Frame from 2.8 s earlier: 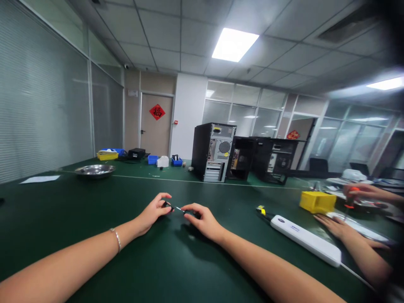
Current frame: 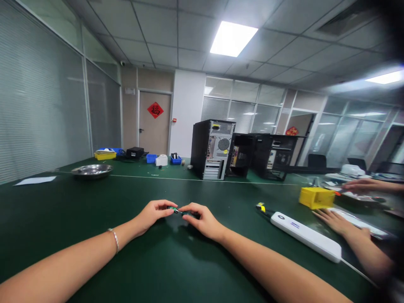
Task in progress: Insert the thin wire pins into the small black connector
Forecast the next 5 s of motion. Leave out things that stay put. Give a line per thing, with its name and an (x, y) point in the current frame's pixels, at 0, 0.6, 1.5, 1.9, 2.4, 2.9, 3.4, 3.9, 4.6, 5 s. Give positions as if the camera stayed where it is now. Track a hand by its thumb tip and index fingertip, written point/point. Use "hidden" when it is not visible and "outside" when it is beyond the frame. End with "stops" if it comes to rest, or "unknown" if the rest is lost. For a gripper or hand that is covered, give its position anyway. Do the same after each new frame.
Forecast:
small dark-handled screwdriver: (186, 213) (186, 211) (188, 210) (188, 212) (188, 212) (187, 212) (190, 213) (189, 215) (188, 215) (204, 198)
left hand: (174, 211)/(177, 207) (172, 204)/(170, 203) (171, 204)/(174, 201) (175, 212)/(179, 214) (173, 211)/(175, 208) (174, 211)/(176, 210) (176, 218)/(175, 212) (174, 212)/(177, 210) (174, 215)/(178, 210) (175, 211)/(178, 208)
right hand: (182, 217)/(178, 211) (184, 215)/(180, 209) (185, 212)/(181, 208) (184, 213)/(180, 210) (184, 213)/(180, 210) (184, 213)/(180, 210) (187, 215)/(183, 210) (187, 218)/(181, 214) (184, 219)/(180, 215) (200, 199)/(199, 193)

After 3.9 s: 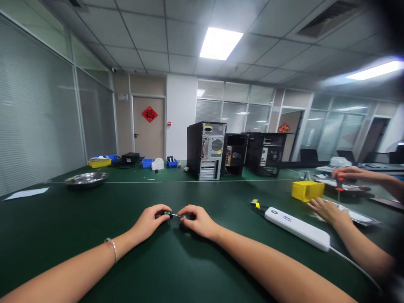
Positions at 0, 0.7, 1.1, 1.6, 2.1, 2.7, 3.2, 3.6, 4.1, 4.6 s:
small black connector: (167, 214) (168, 216) (168, 213) (168, 218) (163, 213) (169, 220) (167, 223) (167, 223) (169, 228) (174, 229)
small dark-handled screwdriver: (184, 217) (183, 218) (199, 200) (191, 206) (186, 213) (186, 214) (186, 215) (180, 215) (179, 220) (181, 221)
left hand: (170, 216)/(173, 214) (170, 219)/(173, 214) (170, 214)/(174, 211) (171, 220)/(172, 213) (171, 220)/(168, 213) (172, 226)/(173, 217) (162, 219)/(167, 220) (155, 228)/(158, 225) (161, 223)/(162, 224) (172, 230)/(174, 230)
right hand: (182, 221)/(176, 217) (179, 222)/(175, 219) (195, 201)/(194, 195) (189, 207)/(185, 202) (182, 217)/(178, 210) (182, 217)/(178, 211) (184, 219)/(181, 214) (171, 223)/(172, 213) (176, 229)/(171, 226) (180, 229)/(176, 228)

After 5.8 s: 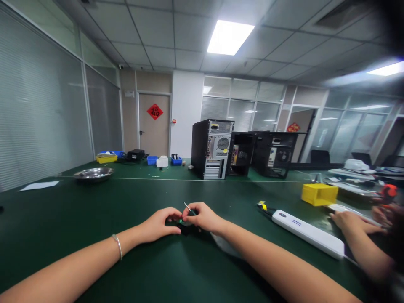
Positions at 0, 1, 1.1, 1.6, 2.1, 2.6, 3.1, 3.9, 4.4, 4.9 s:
small black connector: (179, 221) (177, 221) (177, 220) (177, 223) (180, 217) (178, 220) (172, 208) (175, 214) (176, 214) (177, 218)
small dark-handled screwdriver: (192, 212) (191, 212) (191, 211) (190, 216) (189, 216) (188, 217) (191, 212) (189, 215) (189, 216) (189, 221)
left hand: (182, 232)/(183, 221) (179, 225)/(178, 221) (179, 225)/(178, 221) (179, 226)/(179, 224) (181, 220)/(182, 218) (182, 221)/(182, 218) (174, 211)/(173, 205) (177, 216)/(176, 211) (177, 216)/(177, 213) (177, 218)/(177, 215)
right hand: (183, 220)/(183, 220) (181, 216)/(183, 218) (182, 216)/(183, 217) (180, 222)/(182, 221) (179, 220)/(180, 217) (180, 222)/(180, 220) (186, 211)/(181, 213) (186, 215)/(181, 216) (185, 217)/(181, 218) (185, 220)/(180, 219)

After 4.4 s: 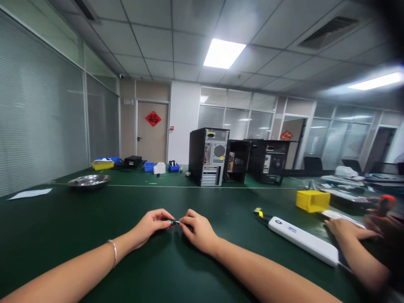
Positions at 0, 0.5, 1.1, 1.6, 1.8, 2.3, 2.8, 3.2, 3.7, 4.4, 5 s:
small black connector: (172, 222) (173, 227) (168, 220) (169, 213) (169, 215) (172, 219) (172, 215) (175, 219) (175, 223) stops
left hand: (173, 225)/(173, 221) (174, 226)/(173, 223) (172, 221)/(170, 216) (172, 218)/(173, 215) (172, 218)/(175, 218) (176, 225)/(174, 227) (172, 216)/(176, 217) (175, 223)/(174, 220) (175, 225)/(176, 222) stops
right hand: (182, 226)/(177, 227) (182, 229)/(177, 228) (180, 228)/(177, 229) (181, 228)/(178, 231) (181, 228)/(178, 232) (182, 227)/(179, 230) (182, 223)/(180, 228) (182, 221)/(183, 230) (181, 224)/(182, 233) stops

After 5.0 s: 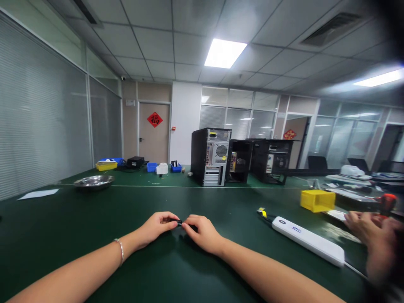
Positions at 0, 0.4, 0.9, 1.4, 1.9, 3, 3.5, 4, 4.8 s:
small black connector: (179, 222) (179, 223) (179, 223) (178, 223) (174, 219) (170, 213) (172, 213) (175, 213) (176, 219)
left hand: (179, 225)/(180, 221) (179, 226)/(179, 223) (179, 225)/(179, 223) (180, 226)/(179, 223) (178, 221)/(176, 220) (177, 215)/(173, 214) (179, 219)/(175, 214) (177, 220)/(178, 211) (177, 222)/(180, 215)

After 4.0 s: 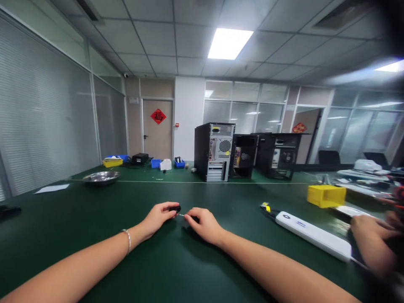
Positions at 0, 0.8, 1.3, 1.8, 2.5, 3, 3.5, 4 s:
small black connector: (176, 209) (177, 215) (178, 216) (179, 219) (180, 218) (179, 218) (172, 213) (175, 209)
left hand: (178, 215)/(180, 207) (178, 217)/(182, 211) (178, 218)/(181, 213) (180, 221)/(183, 216) (180, 222)/(183, 215) (180, 222)/(181, 214) (178, 215)/(174, 209) (180, 216)/(180, 212)
right hand: (185, 219)/(185, 225) (185, 219)/(185, 226) (185, 218)/(185, 225) (185, 220)/(185, 226) (185, 221)/(185, 226) (184, 222)/(184, 227) (185, 221)/(185, 226) (187, 217)/(183, 215)

